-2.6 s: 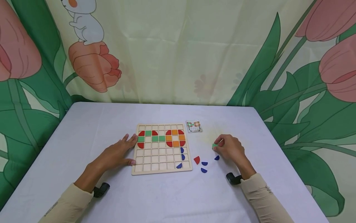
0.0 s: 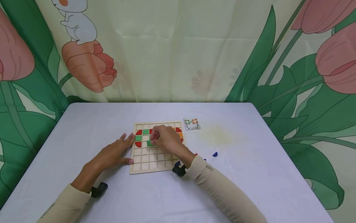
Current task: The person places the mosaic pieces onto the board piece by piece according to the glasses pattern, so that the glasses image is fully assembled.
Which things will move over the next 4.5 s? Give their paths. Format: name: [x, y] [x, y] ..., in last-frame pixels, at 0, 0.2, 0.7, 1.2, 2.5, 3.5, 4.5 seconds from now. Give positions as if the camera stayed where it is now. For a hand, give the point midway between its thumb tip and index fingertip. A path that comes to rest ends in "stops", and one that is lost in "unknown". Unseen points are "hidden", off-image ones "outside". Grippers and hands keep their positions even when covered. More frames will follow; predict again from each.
red quarter-circle tile: [196, 154] [196, 154] [196, 154] [196, 154] [196, 154] [195, 157] [185, 148]
right hand: [152, 143] [151, 143] [147, 143] [148, 141] [180, 145] [198, 158] [189, 150]

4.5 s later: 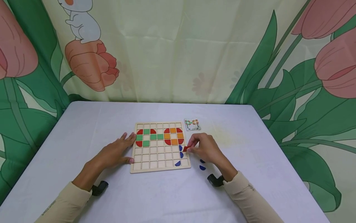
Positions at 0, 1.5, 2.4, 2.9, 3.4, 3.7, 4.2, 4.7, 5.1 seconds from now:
red quarter-circle tile: [185, 149] [155, 143] stops
right hand: [189, 150] [158, 142] [155, 142] [165, 144] [183, 148] [193, 151] [205, 160] [205, 164] [200, 160]

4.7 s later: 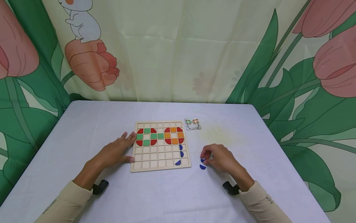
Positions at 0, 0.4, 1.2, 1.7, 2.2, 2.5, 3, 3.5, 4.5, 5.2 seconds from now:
blue semicircle tile: [202, 160] [199, 156] [172, 151] [156, 150] [146, 149] [141, 150] stops
right hand: [205, 162] [200, 159] [173, 154] [157, 152] [147, 149] [142, 149] [140, 150] [146, 148] [181, 150] [202, 163]

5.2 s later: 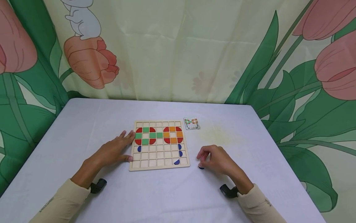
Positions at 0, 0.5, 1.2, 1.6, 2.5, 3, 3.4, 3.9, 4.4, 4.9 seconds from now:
blue semicircle tile: [201, 167] [198, 166] [187, 166] [177, 166] [153, 159] [143, 156] [139, 155] stops
right hand: [200, 163] [200, 168] [189, 170] [178, 169] [155, 162] [145, 156] [139, 155] [138, 156] [139, 155] [146, 153]

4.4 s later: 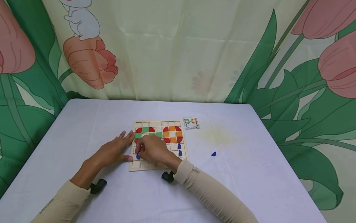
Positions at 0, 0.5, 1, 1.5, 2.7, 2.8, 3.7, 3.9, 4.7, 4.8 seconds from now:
blue semicircle tile: [214, 154] [214, 154] [214, 154] [214, 154] hidden hidden [215, 153] [216, 153] [204, 155] [202, 155]
right hand: [138, 155] [146, 153] [157, 153] [174, 152] [205, 149] [207, 149] [213, 155] [216, 156] [216, 159] [213, 159]

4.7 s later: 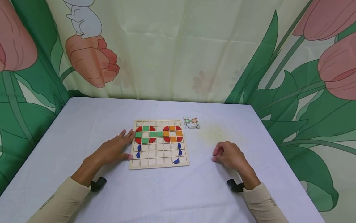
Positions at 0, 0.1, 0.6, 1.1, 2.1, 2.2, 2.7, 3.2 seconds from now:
blue semicircle tile: [204, 154] [202, 154] [194, 155] [180, 157] [147, 160] [145, 161] [142, 163] [143, 163]
right hand: [216, 159] [213, 159] [196, 157] [182, 158] [148, 160] [146, 160] [142, 162] [142, 162]

